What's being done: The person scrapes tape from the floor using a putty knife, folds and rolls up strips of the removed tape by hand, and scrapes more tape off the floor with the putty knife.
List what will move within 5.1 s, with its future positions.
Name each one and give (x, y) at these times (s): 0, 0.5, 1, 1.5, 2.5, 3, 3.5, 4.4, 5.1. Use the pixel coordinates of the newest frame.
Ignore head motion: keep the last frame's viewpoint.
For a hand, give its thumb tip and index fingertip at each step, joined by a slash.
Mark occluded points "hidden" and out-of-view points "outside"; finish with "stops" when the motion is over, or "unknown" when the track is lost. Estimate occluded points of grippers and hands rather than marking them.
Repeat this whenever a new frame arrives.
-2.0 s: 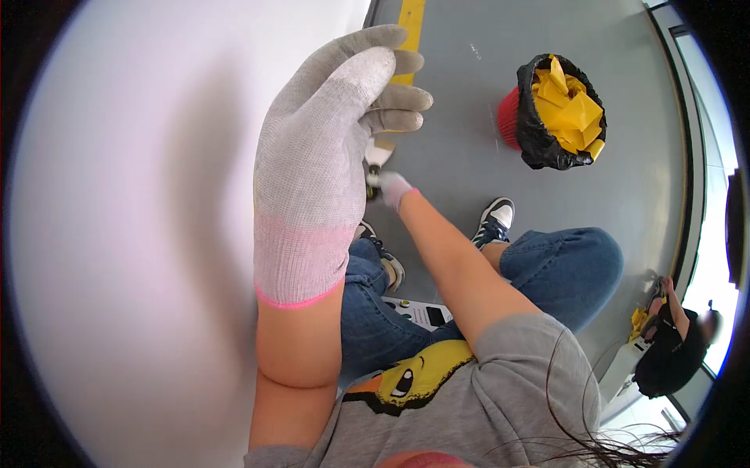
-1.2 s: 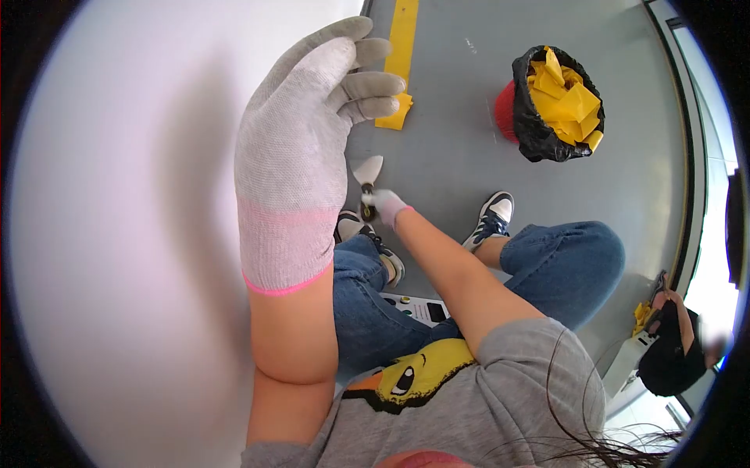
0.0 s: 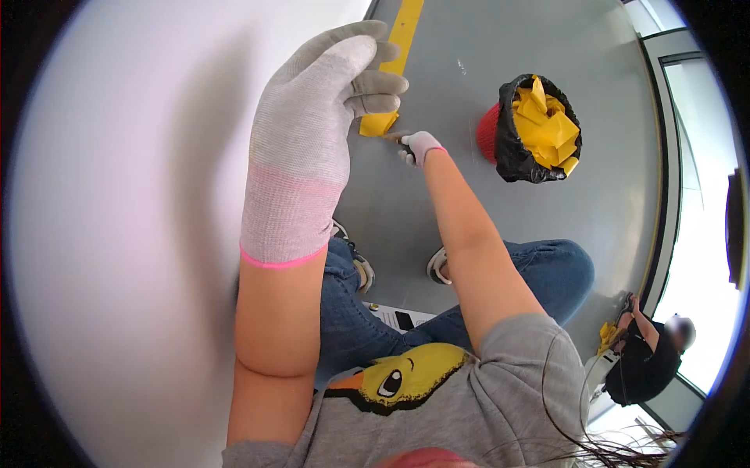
putty knife with black and yellow handle: (401, 139) (379, 205) (367, 140) (389, 210) (383, 198) (375, 133) (409, 191) (391, 196) (394, 175)
left hand: (360, 43)/(378, 37) (355, 44)/(375, 36) (345, 38)/(367, 33) (353, 44)/(373, 41) (354, 49)/(374, 40) (364, 45)/(383, 40) (364, 50)/(386, 43) (362, 42)/(381, 38) (356, 40)/(377, 34)
right hand: (403, 139)/(402, 146) (379, 218)/(378, 216) (371, 134)/(366, 137) (390, 220)/(387, 219) (380, 222)/(380, 225) (380, 128)/(374, 133) (408, 212)/(406, 215) (396, 214)/(394, 219) (394, 194)/(389, 198)

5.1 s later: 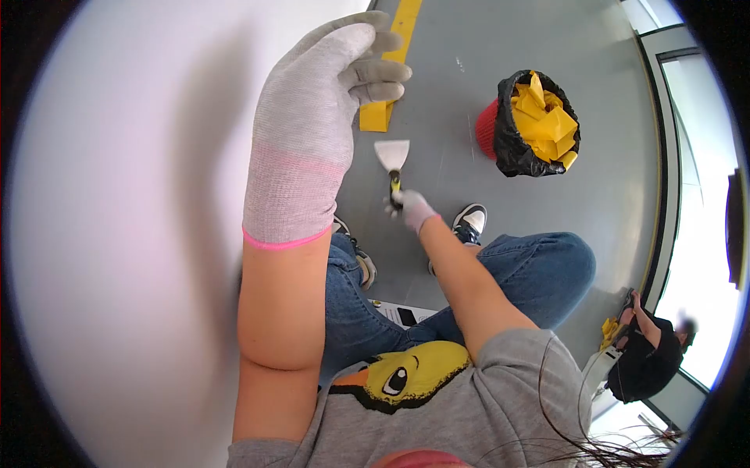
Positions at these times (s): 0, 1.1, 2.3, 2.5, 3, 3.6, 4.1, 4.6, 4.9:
putty knife with black and yellow handle: (394, 171) (368, 192) (390, 149) (396, 140) (362, 173) (378, 166) (392, 151) (380, 199) (369, 166)
left hand: (359, 27)/(379, 24) (367, 29)/(381, 28) (368, 28)/(383, 28) (365, 26)/(382, 26) (367, 25)/(384, 24) (382, 32)/(395, 31) (375, 30)/(383, 31) stops
right hand: (394, 190)/(389, 194) (366, 211)/(364, 218) (391, 153)/(389, 164) (395, 154)/(389, 164) (360, 193)/(360, 201) (374, 188)/(371, 193) (391, 158)/(389, 171) (378, 214)/(375, 218) (362, 183)/(362, 189)

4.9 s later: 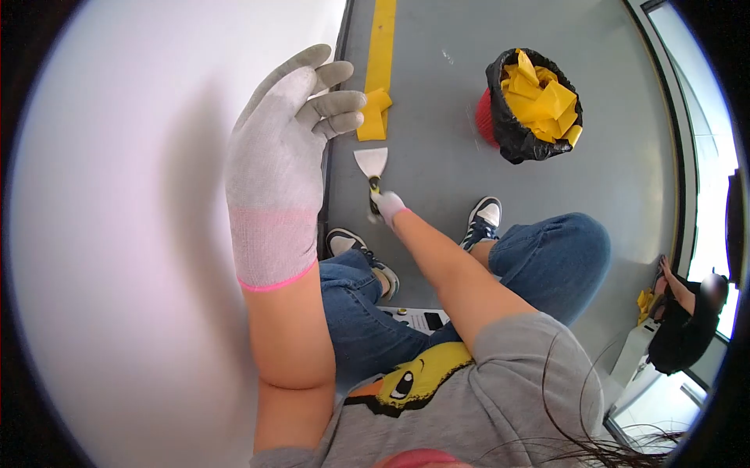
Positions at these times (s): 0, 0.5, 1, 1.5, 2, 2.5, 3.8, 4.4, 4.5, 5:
putty knife with black and yellow handle: (374, 177) (408, 122) (401, 176) (410, 129) (369, 163) (398, 177) (372, 158) (377, 187) (373, 165) (387, 183)
left hand: (300, 71)/(320, 58) (278, 73)/(307, 56) (276, 78)/(303, 61) (264, 74)/(294, 59) (282, 66)/(308, 57) (286, 66)/(315, 56) (296, 66)/(325, 56) (287, 69)/(312, 55) stops
right hand: (370, 194)/(371, 200) (402, 133)/(393, 139) (404, 191)/(406, 199) (408, 144)/(403, 156) (364, 183)/(363, 191) (397, 194)/(392, 199) (370, 169)/(366, 176) (378, 205)/(375, 210) (371, 184)/(369, 191) (389, 201)/(385, 204)

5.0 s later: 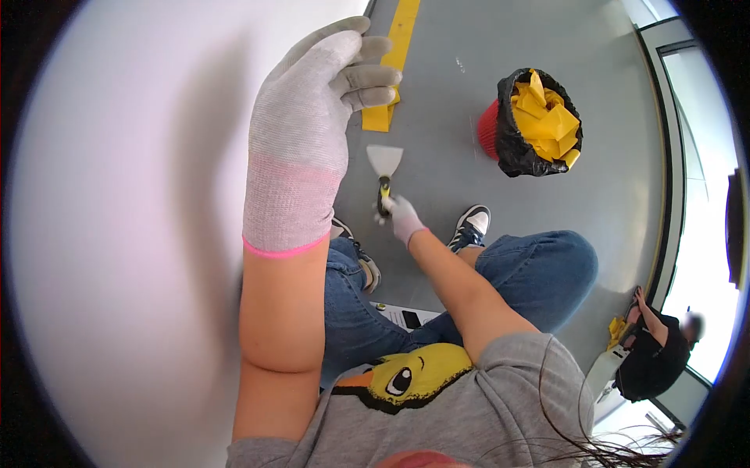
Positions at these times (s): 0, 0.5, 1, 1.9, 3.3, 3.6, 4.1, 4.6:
putty knife with black and yellow handle: (384, 177) (363, 142) (388, 188) (434, 50) (349, 164) (352, 185) (357, 145) (351, 146)
left hand: (341, 35)/(362, 29) (340, 33)/(360, 30) (345, 39)/(363, 34) (442, 89)/(457, 92) (347, 174)/(351, 175) (346, 192)/(351, 197) (355, 156)/(357, 157) (349, 153)/(351, 159)
right hand: (384, 195)/(379, 197) (359, 142)/(352, 151) (390, 206)/(388, 209) (479, 167)/(461, 141) (560, 177)/(553, 166) (554, 179)/(546, 167) stops

